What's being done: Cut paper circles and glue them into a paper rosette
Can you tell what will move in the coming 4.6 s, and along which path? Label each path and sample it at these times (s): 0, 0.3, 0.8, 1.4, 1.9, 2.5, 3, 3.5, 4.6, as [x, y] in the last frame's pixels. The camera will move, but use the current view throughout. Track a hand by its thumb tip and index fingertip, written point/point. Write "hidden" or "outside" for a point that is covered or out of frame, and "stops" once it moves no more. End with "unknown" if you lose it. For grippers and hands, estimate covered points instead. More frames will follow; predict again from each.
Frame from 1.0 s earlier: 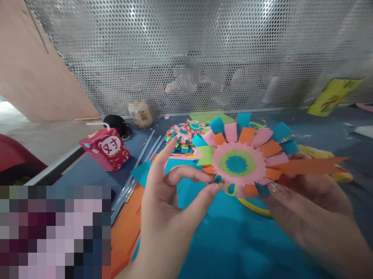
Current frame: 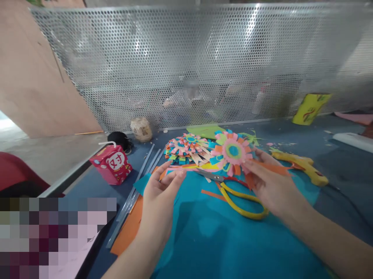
multicolored paper rosette with orange tail: [233, 151] [240, 140] [216, 141] [195, 136] [189, 134] [191, 140] stops
scissors with yellow and red handles: [227, 186] [227, 186] [227, 186] [227, 186] [227, 186] [227, 186] [227, 186] [227, 184] [260, 178]
left hand: [185, 169]/[171, 162] [190, 172]/[191, 176] [199, 184]/[206, 182] [203, 191]/[206, 194] [201, 192]/[209, 186] [200, 194]/[200, 160] [203, 191]/[192, 155] [203, 186]/[199, 170] outside/[248, 224]
right hand: [243, 160]/[252, 149] [250, 144]/[253, 143] [229, 136]/[224, 137] [204, 129]/[201, 131] [197, 120]/[196, 123] [204, 128]/[206, 127] [199, 143]/[199, 134] [229, 206]/[221, 172] [213, 194]/[201, 179]

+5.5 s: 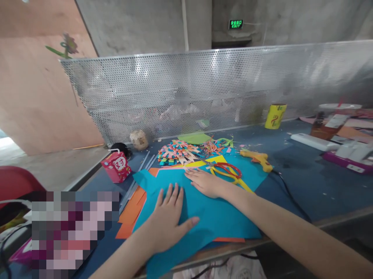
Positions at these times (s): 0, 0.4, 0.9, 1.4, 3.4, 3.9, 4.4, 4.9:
light green paper sheet: [195, 138] [195, 138] [195, 138] [195, 138] [186, 114] [206, 126] [193, 161] [163, 153]
left hand: [204, 229]/[192, 195] [197, 225]/[195, 196] [167, 198]/[164, 192] [172, 183]/[172, 180] [178, 96]/[175, 93] [177, 120]/[178, 117] [145, 144]/[155, 148] [153, 156]/[149, 153]
right hand: [191, 184]/[184, 175] [191, 184]/[184, 176] [201, 171]/[193, 169] [197, 179]/[191, 179] [205, 164]/[201, 165] [269, 135]/[226, 126] [218, 153]/[212, 143] [213, 167]/[213, 163]

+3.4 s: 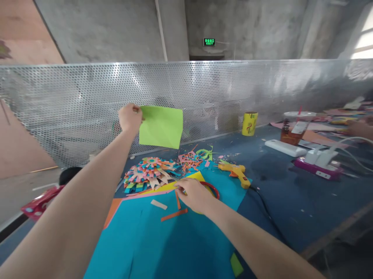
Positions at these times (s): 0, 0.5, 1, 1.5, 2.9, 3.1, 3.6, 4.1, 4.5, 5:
scissors with yellow and red handles: [204, 188] [204, 188] [197, 190] [192, 191] [167, 206] [169, 208] [171, 202] [178, 196] [171, 206] [170, 207]
light green paper sheet: [161, 127] [176, 145] [160, 194] [120, 182] [59, 187] [120, 177] [88, 162] [63, 169] [84, 170] [86, 169]
left hand: [145, 109]/[142, 106] [124, 147]/[124, 141] [76, 184]/[98, 184] [103, 191]/[99, 186] [42, 196]/[33, 189] [101, 195]/[98, 188] [76, 194]/[68, 187] [60, 199]/[43, 197] [76, 199]/[60, 194] [81, 202]/[64, 211]
right hand: [178, 188]/[174, 189] [241, 153]/[197, 143] [183, 183]/[181, 165] [187, 192]/[188, 186] [159, 219]/[168, 223] [159, 225]/[166, 226] [163, 217]/[170, 217] [166, 208]/[178, 207] [160, 222]/[169, 218] [158, 226]/[168, 220]

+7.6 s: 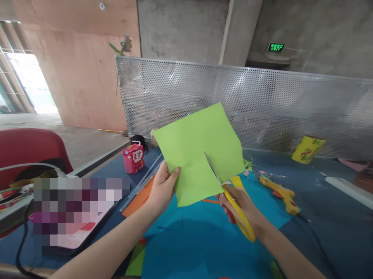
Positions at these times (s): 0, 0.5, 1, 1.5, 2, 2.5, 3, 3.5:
light green paper sheet: [199, 153] [200, 159] [202, 167] [198, 166] [183, 162] [181, 163] [193, 167] [193, 175]
left hand: [183, 166]/[179, 156] [186, 169]/[183, 160] [191, 173]/[189, 164] [187, 169]/[186, 164] [178, 156]/[176, 156] [179, 153]/[173, 154] [189, 158]/[179, 155] [195, 166]/[191, 144]

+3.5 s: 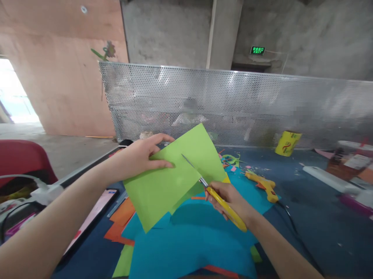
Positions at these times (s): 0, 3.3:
scissors with yellow and red handles: [209, 188] [200, 190]
light green paper sheet: [176, 174] [205, 136]
left hand: [176, 165]/[174, 145] [198, 134]/[196, 134]
right hand: [202, 196]/[211, 200] [204, 205]/[199, 213]

